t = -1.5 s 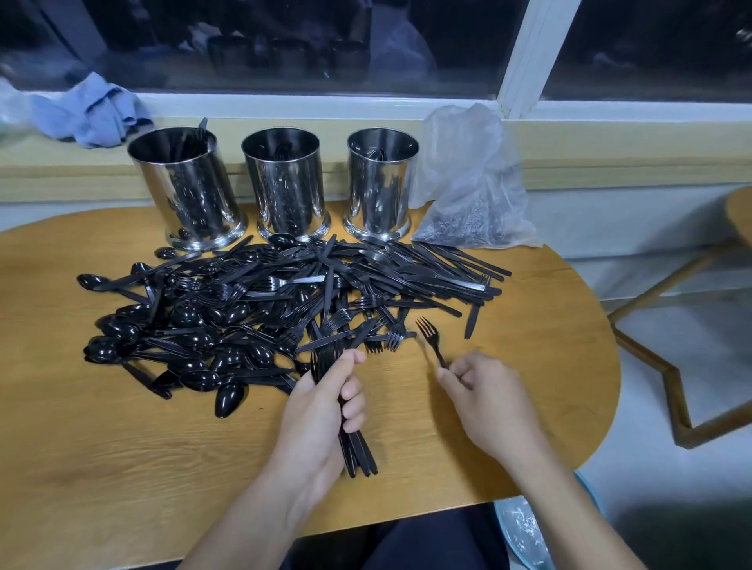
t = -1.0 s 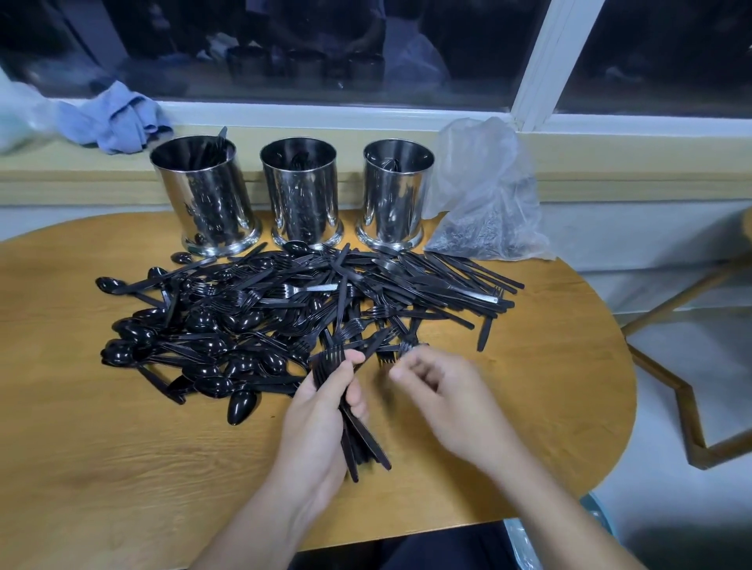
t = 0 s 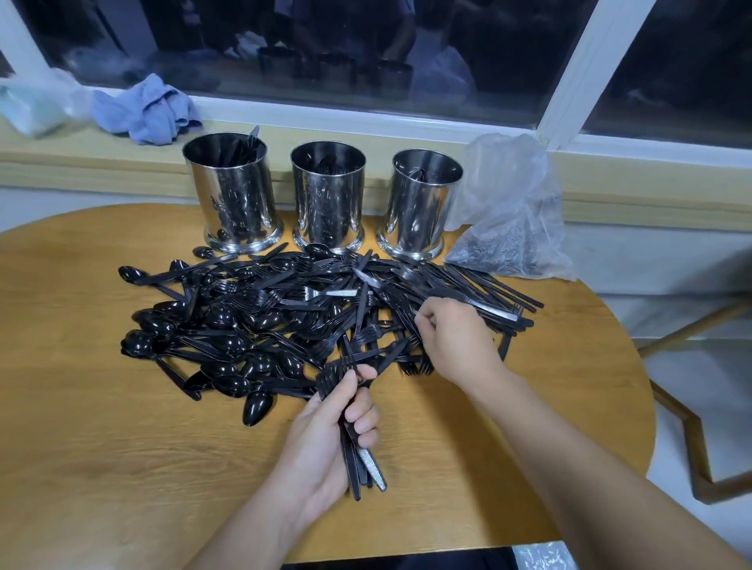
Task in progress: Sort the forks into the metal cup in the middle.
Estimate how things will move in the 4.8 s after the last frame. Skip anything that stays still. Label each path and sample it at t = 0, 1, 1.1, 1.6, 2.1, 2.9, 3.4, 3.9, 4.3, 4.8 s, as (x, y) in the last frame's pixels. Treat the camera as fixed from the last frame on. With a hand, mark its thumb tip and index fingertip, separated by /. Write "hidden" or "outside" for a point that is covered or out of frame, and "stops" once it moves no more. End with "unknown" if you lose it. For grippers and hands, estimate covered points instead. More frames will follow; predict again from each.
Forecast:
bundle of black plastic forks: (349, 429) (337, 399) (335, 401) (315, 403) (324, 425) (322, 429) (319, 418) (288, 429) (290, 431) (295, 428)
black plastic fork: (414, 326) (366, 365) (359, 385) hidden hidden hidden hidden hidden hidden hidden
pair of black plastic forks: (419, 358) (419, 358) (419, 358) (419, 358) (437, 363) (427, 382) (329, 431) hidden hidden hidden
left hand: (358, 375)/(378, 372) (372, 354)/(363, 346) (379, 362)/(361, 355) (315, 353)/(317, 354) (339, 364)/(326, 387) (336, 369)/(342, 384) (338, 366)/(333, 374) (304, 385)/(305, 371) (301, 389)/(313, 367) (309, 390)/(323, 371)
right hand: (425, 314)/(423, 328) (370, 357)/(377, 386) (363, 378)/(359, 406) (372, 387)/(376, 398) (460, 358)/(428, 340) (434, 391)/(430, 381) (329, 426)/(335, 415) (397, 380)/(370, 361) (396, 364)/(392, 362) (373, 336)/(389, 355)

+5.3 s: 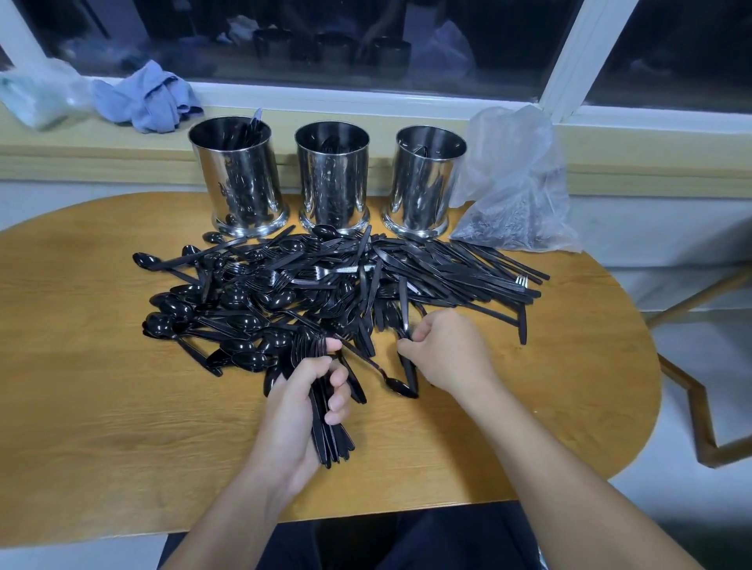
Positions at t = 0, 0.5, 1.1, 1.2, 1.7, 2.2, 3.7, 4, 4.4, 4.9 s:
bundle of black plastic forks: (320, 397) (327, 397) (343, 377) (339, 376) (338, 404) (336, 400) (346, 386) (347, 389) (346, 376) (340, 381)
black plastic fork: hidden hidden hidden hidden hidden (409, 299) (411, 300) (411, 305) (386, 348) (362, 390)
left hand: (332, 362)/(343, 346) (353, 358)/(353, 338) (348, 324)/(349, 332) (342, 324)/(342, 333) (358, 344)/(360, 361) (342, 346)/(350, 354) (355, 330)/(341, 376) (364, 334)/(356, 368) (380, 328)/(365, 343) (352, 329)/(352, 344)
right hand: (405, 343)/(420, 354) (417, 334)/(421, 350) (378, 351)/(376, 369) (409, 328)/(406, 329) (443, 323)/(439, 315) (426, 330)/(418, 319) (414, 304)/(414, 285) (415, 306)/(413, 299) (382, 343)/(386, 356) (409, 323)/(409, 321)

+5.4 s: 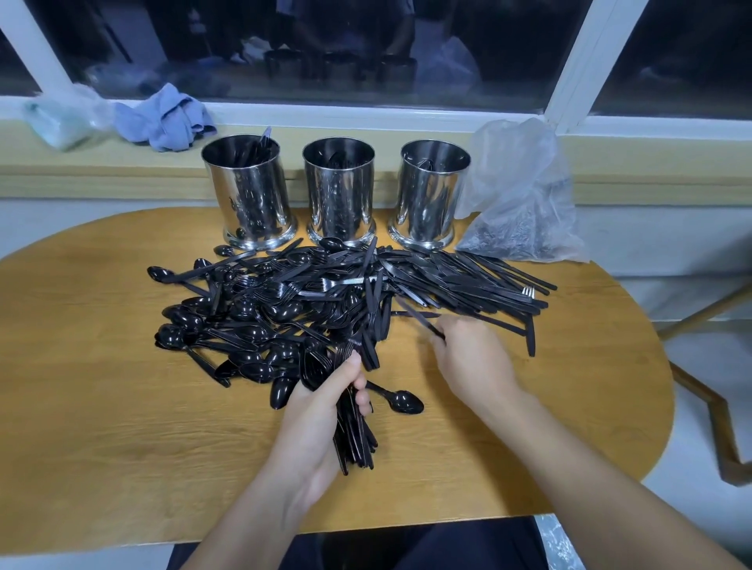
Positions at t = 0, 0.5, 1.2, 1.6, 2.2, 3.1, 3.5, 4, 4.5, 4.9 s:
bundle of black plastic forks: (342, 407) (362, 404) (347, 370) (357, 349) (341, 252) (352, 153) hidden hidden hidden hidden
black plastic fork: (423, 321) (396, 379) hidden hidden hidden hidden hidden hidden hidden hidden
left hand: (363, 352)/(360, 385) (387, 350)/(392, 368) (372, 332)/(371, 328) (386, 321)/(373, 343) (366, 236)/(349, 252) (364, 168)/(336, 163) (353, 148)/(335, 136) (410, 259)/(414, 277) (449, 336)/(453, 349) (444, 343)/(451, 354)
right hand: (436, 332)/(443, 338) (419, 362)/(399, 351) (385, 365)/(382, 352) (361, 401)/(358, 399) (343, 276)/(333, 272) (325, 181)/(370, 150) (335, 193)/(368, 171) (455, 302)/(450, 308) (505, 312)/(509, 291) (502, 326)/(502, 327)

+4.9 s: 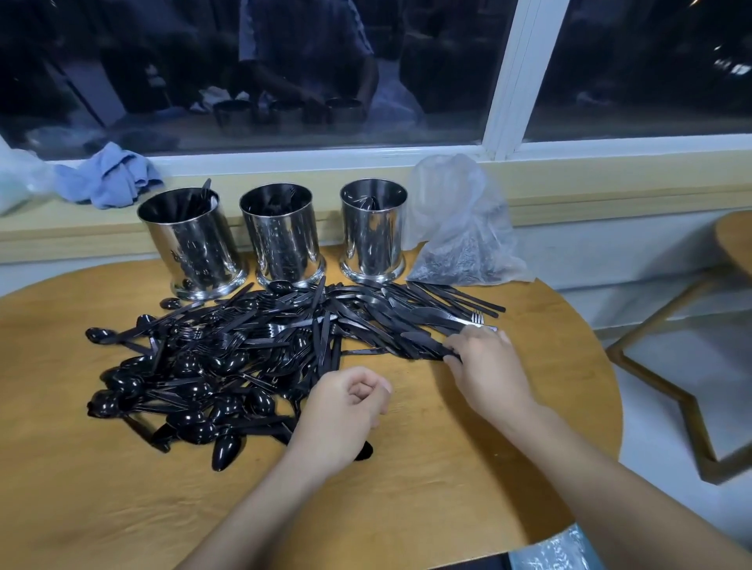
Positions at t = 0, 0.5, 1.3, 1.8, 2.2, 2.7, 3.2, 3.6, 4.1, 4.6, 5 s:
bundle of black plastic knives: (432, 344) (395, 379) (336, 423) (347, 417) (348, 414) (323, 427) (325, 430) (326, 421) (324, 418) (326, 439) (330, 439)
black plastic knife: hidden hidden (430, 350) (416, 372) (365, 416) hidden hidden hidden hidden hidden hidden
black plastic knife: hidden hidden hidden hidden hidden (384, 335) (387, 336) (360, 369) (342, 435) hidden hidden
left hand: (386, 383)/(393, 394) (395, 380)/(396, 370) (339, 381)/(358, 389) (364, 381)/(372, 389) (352, 374)/(368, 384) (329, 376)/(341, 389) (336, 386)/(346, 396) (348, 381)/(348, 384) (320, 375)/(331, 384) (334, 388)/(348, 395) (340, 393)/(351, 397)
right hand: (451, 355)/(452, 356) (406, 394)/(403, 407) (441, 364)/(450, 368) (414, 377)/(428, 399) (372, 403)/(385, 424) (376, 341)/(395, 331) (401, 344)/(401, 349) (377, 384)/(379, 403) (394, 370)/(396, 368) (413, 349)/(419, 348) (424, 361)/(424, 360)

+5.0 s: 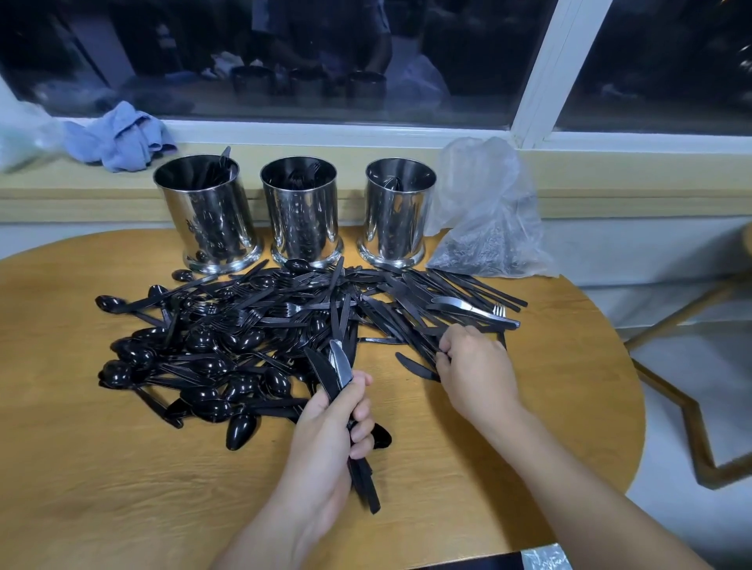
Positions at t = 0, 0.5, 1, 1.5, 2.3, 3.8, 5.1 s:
bundle of black plastic knives: (350, 425) (352, 428) (355, 427) (371, 398) (352, 419) (345, 425) (345, 438)
black plastic knife: (432, 338) (436, 344) (442, 343) (381, 389) hidden hidden hidden
left hand: (363, 379)/(372, 384) (369, 386)/(376, 388) (374, 388)/(379, 387) (382, 349)/(394, 367) (366, 370)/(374, 376) (363, 381)/(369, 385) (357, 387)/(363, 400)
right hand: (444, 351)/(445, 351) (454, 359)/(458, 366) (477, 375)/(470, 372) (398, 405)/(396, 423) (438, 333)/(440, 332) (430, 344)/(429, 346) (454, 377)/(452, 376)

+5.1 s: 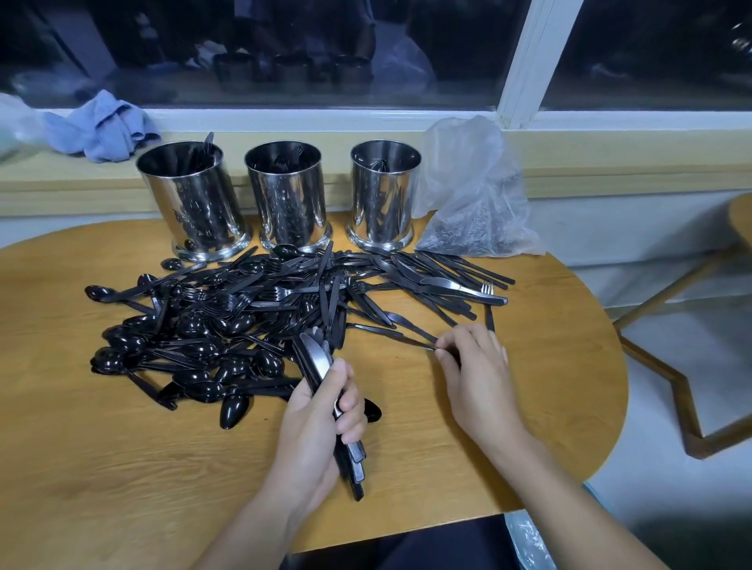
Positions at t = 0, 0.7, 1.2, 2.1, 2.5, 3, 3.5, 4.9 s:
bundle of black plastic knives: (335, 411) (339, 414) (358, 389) (357, 390) (363, 391) (357, 382) (342, 376) (337, 382)
black plastic knife: (421, 333) (425, 347) (366, 368) hidden hidden hidden hidden hidden
black plastic knife: (464, 290) (464, 290) (464, 290) (452, 298) (441, 313) (376, 350) hidden hidden
left hand: (345, 362)/(352, 376) (351, 369)/(359, 382) (386, 342)/(382, 355) (373, 345)/(374, 349) (385, 346)/(379, 354) (379, 337)/(383, 340) (345, 332)/(353, 334) (346, 338)/(353, 340)
right hand: (442, 352)/(440, 351) (446, 355)/(443, 351) (387, 389)/(384, 385) (473, 306)/(471, 305) (457, 321)/(454, 335) (399, 365)/(404, 398) (420, 295)/(432, 270) (427, 300)/(433, 301)

